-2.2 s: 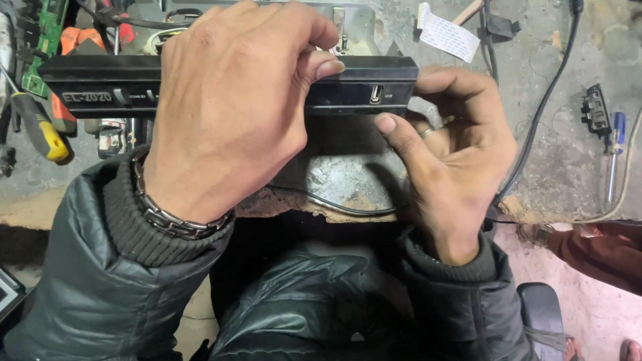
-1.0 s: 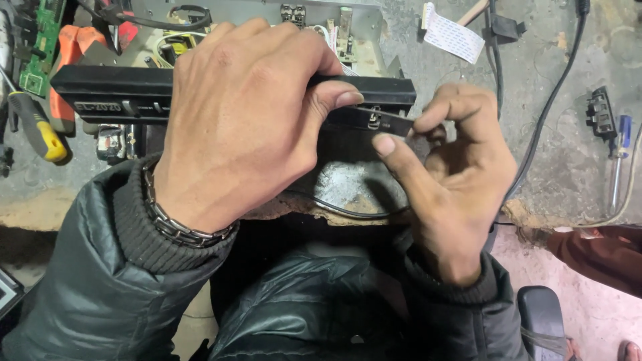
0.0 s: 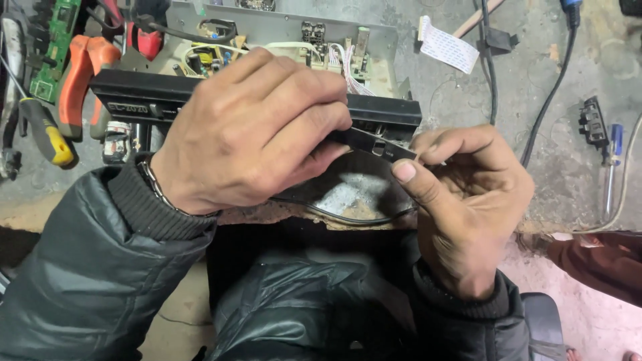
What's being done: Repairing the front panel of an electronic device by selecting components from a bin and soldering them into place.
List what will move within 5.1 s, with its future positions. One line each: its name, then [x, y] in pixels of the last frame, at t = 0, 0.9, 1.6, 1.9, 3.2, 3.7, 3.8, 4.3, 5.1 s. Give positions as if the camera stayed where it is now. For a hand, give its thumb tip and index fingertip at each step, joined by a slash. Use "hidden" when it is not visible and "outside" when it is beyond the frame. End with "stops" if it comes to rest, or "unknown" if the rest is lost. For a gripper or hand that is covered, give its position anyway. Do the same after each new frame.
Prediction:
open metal device chassis with black front panel: [266, 70] [264, 74] [251, 78] [248, 79] [284, 92] [312, 98] [298, 94] [292, 83] [294, 75]
thin black faceplate strip: [351, 137] [285, 120] [341, 136] [338, 145] hidden hidden hidden [304, 146] [302, 136]
left hand: [354, 137]/[336, 113] [225, 153]/[217, 145] [322, 134]/[313, 120] [322, 142]/[311, 119] [249, 147]/[233, 159] [251, 157]/[251, 158] [259, 155]/[252, 149] [251, 139]/[240, 108] [248, 116]/[249, 87]
right hand: [396, 162]/[434, 154] [396, 141]/[418, 127] [390, 151]/[411, 139] [379, 164]/[404, 149] [379, 182]/[381, 190] [391, 192]/[395, 197] [395, 180]/[395, 187] [370, 165]/[405, 153] [361, 154]/[382, 126]

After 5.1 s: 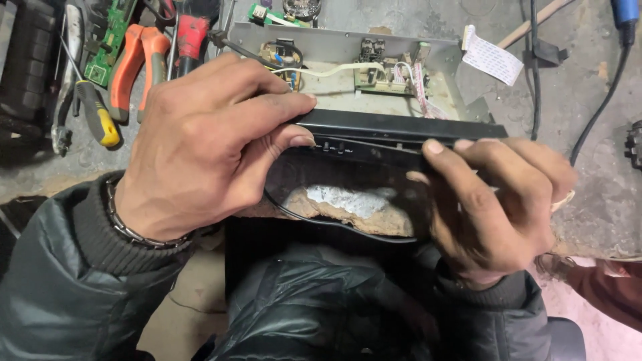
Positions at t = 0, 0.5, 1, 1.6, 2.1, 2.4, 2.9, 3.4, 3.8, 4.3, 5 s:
open metal device chassis with black front panel: [356, 92] [360, 88] [352, 88] [349, 91] [347, 91] [347, 86] [365, 85] [366, 77] [367, 80] [362, 82] [340, 82]
thin black faceplate strip: [356, 151] [351, 143] [340, 145] [334, 149] [324, 149] [343, 143] [350, 149] [405, 163] [394, 177] [402, 167] [368, 187]
left hand: [309, 129]/[310, 100] [286, 123]/[302, 97] [286, 124]/[302, 102] [290, 126]/[303, 108] [287, 125]/[304, 110] [277, 120]/[297, 101] [284, 115]/[297, 98] [392, 144]/[400, 137] [384, 130]/[390, 149] [368, 149]/[394, 138] [331, 143]/[341, 138]
right hand: [412, 173]/[435, 147] [384, 148]/[389, 131] [365, 160]/[373, 139] [350, 158]/[363, 142] [343, 162]/[347, 140] [381, 171]/[404, 141] [460, 185]/[491, 174] [472, 194]/[472, 190] [473, 191]/[465, 193] [465, 174]/[501, 130] [460, 191]/[462, 179]

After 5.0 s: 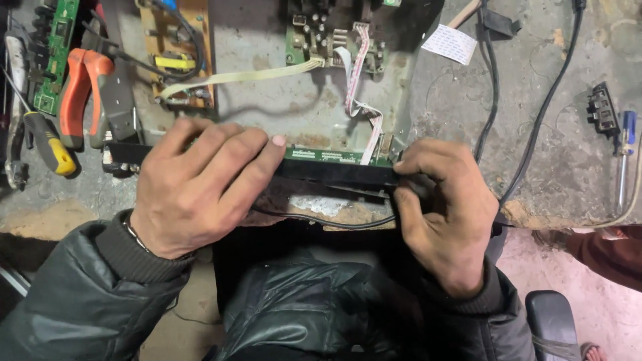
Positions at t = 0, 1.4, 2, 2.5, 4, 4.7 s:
open metal device chassis with black front panel: [266, 85] [255, 100] [253, 100] [253, 100] [258, 102] [260, 100]
thin black faceplate strip: [311, 188] [289, 167] [283, 166] [283, 165] [292, 172] [297, 170]
left hand: [266, 148]/[277, 141] [250, 149]/[270, 122] [253, 145]/[270, 123] [252, 148]/[273, 123] [258, 149]/[281, 130] [262, 147]/[283, 129]
right hand: [409, 179]/[405, 167] [394, 94]/[382, 112] [385, 98]/[381, 115] [381, 100]/[380, 114] [387, 119]/[390, 125] [386, 118]/[389, 126]

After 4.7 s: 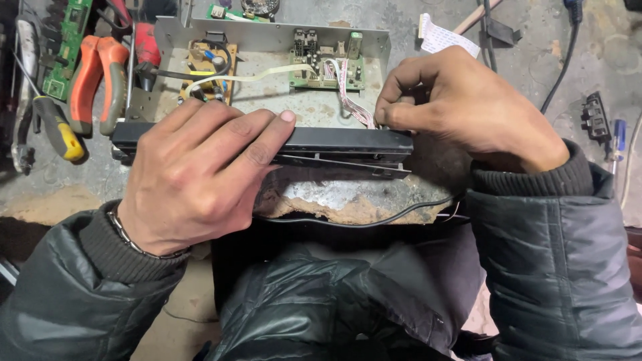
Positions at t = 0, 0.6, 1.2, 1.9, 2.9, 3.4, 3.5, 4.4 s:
open metal device chassis with black front panel: [267, 92] [267, 92] [268, 92] [267, 94] [267, 90] [258, 86] [257, 87] [250, 76]
thin black faceplate strip: [301, 160] [301, 162] [302, 162] [301, 162] [330, 152] [333, 155] [332, 155] [329, 133]
left hand: [268, 136]/[289, 120] [267, 136]/[287, 119] [266, 136]/[287, 119] [260, 136]/[284, 117] [257, 142]/[325, 135] [245, 126]/[325, 130] [264, 119]/[326, 128] [246, 117]/[311, 112]
right hand: [387, 116]/[389, 124] [391, 115]/[384, 122] [384, 117]/[379, 121] [383, 119]/[379, 121] [384, 85]/[381, 91] unknown

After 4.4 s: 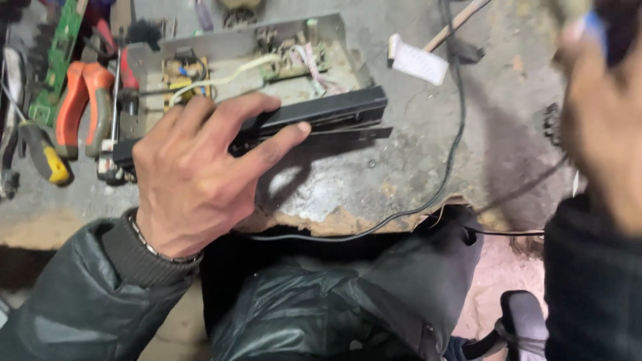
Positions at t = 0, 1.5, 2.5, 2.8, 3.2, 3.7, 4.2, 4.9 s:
thin black faceplate strip: [319, 137] [301, 153] stops
blue-handled soldering iron: [582, 25] [454, 229] [446, 223] [448, 224] [446, 223] [444, 222] [446, 223] [453, 228]
left hand: [242, 126]/[302, 119] [258, 129]/[271, 140] [242, 137]/[266, 141] stops
right hand: [582, 27]/[583, 39] [478, 271]/[492, 251] [471, 263]/[485, 245] [473, 265]/[488, 246] [471, 262]/[488, 244] [467, 261]/[484, 243] [472, 264]/[487, 245] [476, 271]/[493, 252]

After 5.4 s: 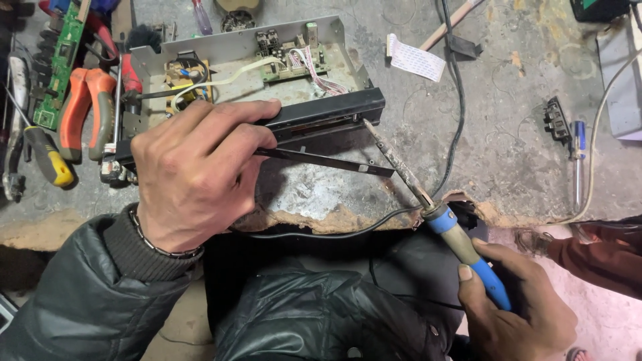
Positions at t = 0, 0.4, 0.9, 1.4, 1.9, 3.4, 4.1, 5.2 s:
thin black faceplate strip: [294, 155] [294, 155] [294, 155] [294, 158] [294, 167] [296, 159] [286, 168] [285, 180]
blue-handled soldering iron: [444, 224] [442, 220] [444, 222] [626, 138] outside outside stops
wooden-handled brush: [449, 23] [449, 23] [449, 23] [449, 23] [449, 23] outside [398, 15] [398, 15]
white flat ribbon cable: [416, 60] [416, 60] [416, 60] [416, 60] [416, 60] [395, 52] [413, 48] [413, 48]
left hand: [239, 142]/[262, 143] [235, 140]/[262, 142] [236, 140]/[262, 142] [249, 139]/[264, 147] [247, 146]/[268, 153] [245, 142]/[268, 148] [240, 142]/[256, 155] [250, 142]/[256, 163]
right hand: [470, 263]/[485, 245] [469, 260]/[484, 243] [472, 263]/[487, 246] [622, 191]/[612, 197] outside [403, 10]/outside [361, 99]/[362, 105] [348, 123]/[346, 130]

